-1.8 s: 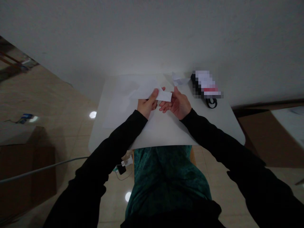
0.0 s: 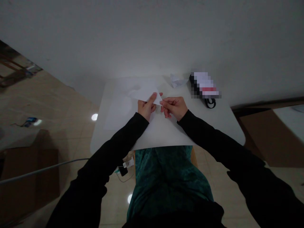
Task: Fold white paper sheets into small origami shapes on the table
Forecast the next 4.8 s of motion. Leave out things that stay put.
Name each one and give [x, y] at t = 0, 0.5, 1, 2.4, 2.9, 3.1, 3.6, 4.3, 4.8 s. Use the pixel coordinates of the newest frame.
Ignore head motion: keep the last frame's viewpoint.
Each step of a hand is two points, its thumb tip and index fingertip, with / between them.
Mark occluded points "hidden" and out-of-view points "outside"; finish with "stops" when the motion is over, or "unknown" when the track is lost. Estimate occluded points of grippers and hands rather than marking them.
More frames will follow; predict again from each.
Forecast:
folded white paper sheet: [152, 91] [154, 92] [164, 87] [163, 89] [162, 88] [162, 87] [156, 91] [158, 97] [160, 102]
left hand: [156, 91]/[161, 94] [155, 89]/[157, 100] [153, 88]/[153, 93] [153, 90]/[152, 97] [152, 87]/[149, 100] [150, 86]/[149, 98] [157, 92]/[154, 78] [158, 90]/[160, 85] [162, 103]/[164, 89]
right hand: [158, 102]/[161, 106] [163, 97]/[165, 102] [172, 91]/[175, 96] [171, 91]/[174, 98] [171, 89]/[172, 94] [172, 87]/[173, 92] [164, 96]/[168, 101] [160, 102]/[161, 99] [163, 102]/[163, 99]

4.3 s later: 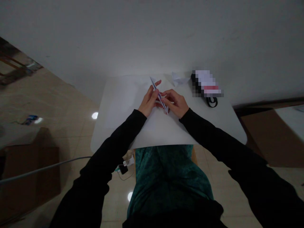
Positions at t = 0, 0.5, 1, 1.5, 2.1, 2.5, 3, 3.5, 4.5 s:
folded white paper sheet: [160, 96] [161, 100] [163, 100] [161, 92] [160, 87] [163, 92] [161, 86] [168, 88] [165, 98]
left hand: [160, 89]/[161, 84] [163, 102]/[165, 87] [160, 97]/[161, 87] [155, 90]/[152, 90] [160, 91]/[161, 90] [164, 96]/[164, 96] [161, 92]/[160, 93] [160, 90]/[158, 88] [159, 87]/[160, 85]
right hand: [161, 100]/[162, 97] [164, 100]/[164, 97] [166, 97]/[166, 91] [168, 94]/[166, 91] [169, 94]/[170, 83] [170, 89]/[171, 89] [165, 96]/[168, 88] [170, 90]/[169, 88] [164, 95]/[159, 94]

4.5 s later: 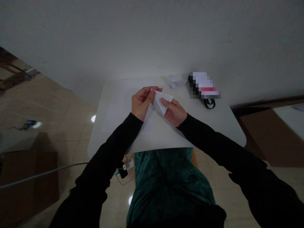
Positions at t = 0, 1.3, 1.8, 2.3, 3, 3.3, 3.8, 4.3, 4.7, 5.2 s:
folded white paper sheet: [162, 101] [163, 98] [158, 97] [160, 100] [164, 95] [164, 95] [164, 94] [160, 98] [163, 102] [162, 106]
left hand: [156, 90]/[157, 89] [160, 93]/[161, 88] [164, 97]/[160, 87] [157, 92]/[157, 99] [156, 91]/[154, 95] [152, 89]/[152, 95] [155, 90]/[153, 95] [160, 93]/[160, 97] [166, 98]/[162, 101] [165, 101]/[156, 106]
right hand: [161, 99]/[156, 97] [163, 97]/[163, 96] [165, 93]/[169, 93] [163, 96]/[168, 100] [168, 90]/[168, 95] [170, 88]/[170, 93] [169, 89]/[169, 92] [164, 95]/[165, 98] [166, 92]/[167, 96] [163, 97]/[164, 99]

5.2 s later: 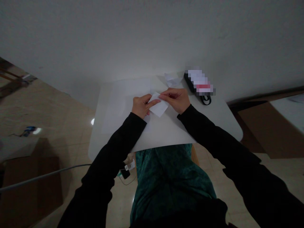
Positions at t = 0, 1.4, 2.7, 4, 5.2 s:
left hand: [161, 100]/[153, 106] [163, 105]/[157, 106] [155, 98]/[155, 101] [157, 111]/[157, 104] [154, 97]/[152, 99]
right hand: [159, 96]/[160, 98] [159, 96]/[163, 97] [159, 96]/[159, 102] [161, 96]/[169, 97] [159, 102]/[164, 102]

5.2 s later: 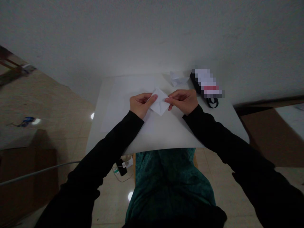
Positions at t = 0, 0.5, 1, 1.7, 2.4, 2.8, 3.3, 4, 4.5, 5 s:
folded white paper sheet: [160, 101] [160, 103] [161, 103] [158, 103] [158, 104] [160, 105] [162, 102] [162, 102] [163, 100] [165, 98]
left hand: [158, 96]/[156, 97] [158, 95]/[153, 100] [161, 98]/[152, 93] [158, 96]/[153, 97] [160, 99]/[154, 99] [161, 99]/[155, 98] [165, 103]/[158, 91] [162, 101]/[154, 91] [160, 99]/[157, 93] [158, 96]/[153, 96]
right hand: [164, 102]/[168, 101] [164, 98]/[174, 102] [164, 99]/[175, 100] [163, 100]/[166, 99] [162, 101]/[166, 102] [165, 101]/[167, 102] [163, 102]/[165, 103] [163, 101]/[164, 102] [165, 99]/[166, 99] [167, 97]/[167, 97]

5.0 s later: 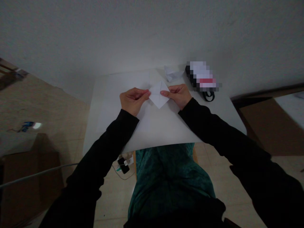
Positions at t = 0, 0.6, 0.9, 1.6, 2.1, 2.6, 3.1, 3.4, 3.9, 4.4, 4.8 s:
folded white paper sheet: [160, 94] [159, 93] [159, 93] [162, 92] [164, 91] [160, 98] [157, 97] [157, 96] [153, 100] [154, 93] [156, 93]
left hand: [152, 92]/[147, 92] [152, 94]/[147, 91] [151, 91]/[147, 91] [154, 96]/[147, 92] [154, 94]/[150, 93] [159, 97]/[155, 96] [155, 94]/[151, 98] [153, 93]/[151, 92] [156, 100]/[154, 95] [152, 93]/[146, 87] [158, 98]/[150, 85]
right hand: [161, 93]/[161, 93] [161, 92]/[162, 94] [160, 91]/[162, 94] [159, 91]/[160, 93] [162, 89]/[163, 93] [156, 97]/[160, 101] [160, 92]/[160, 99] [161, 89]/[160, 96] [157, 95]/[156, 100] [156, 97]/[160, 97] [163, 93]/[159, 92]

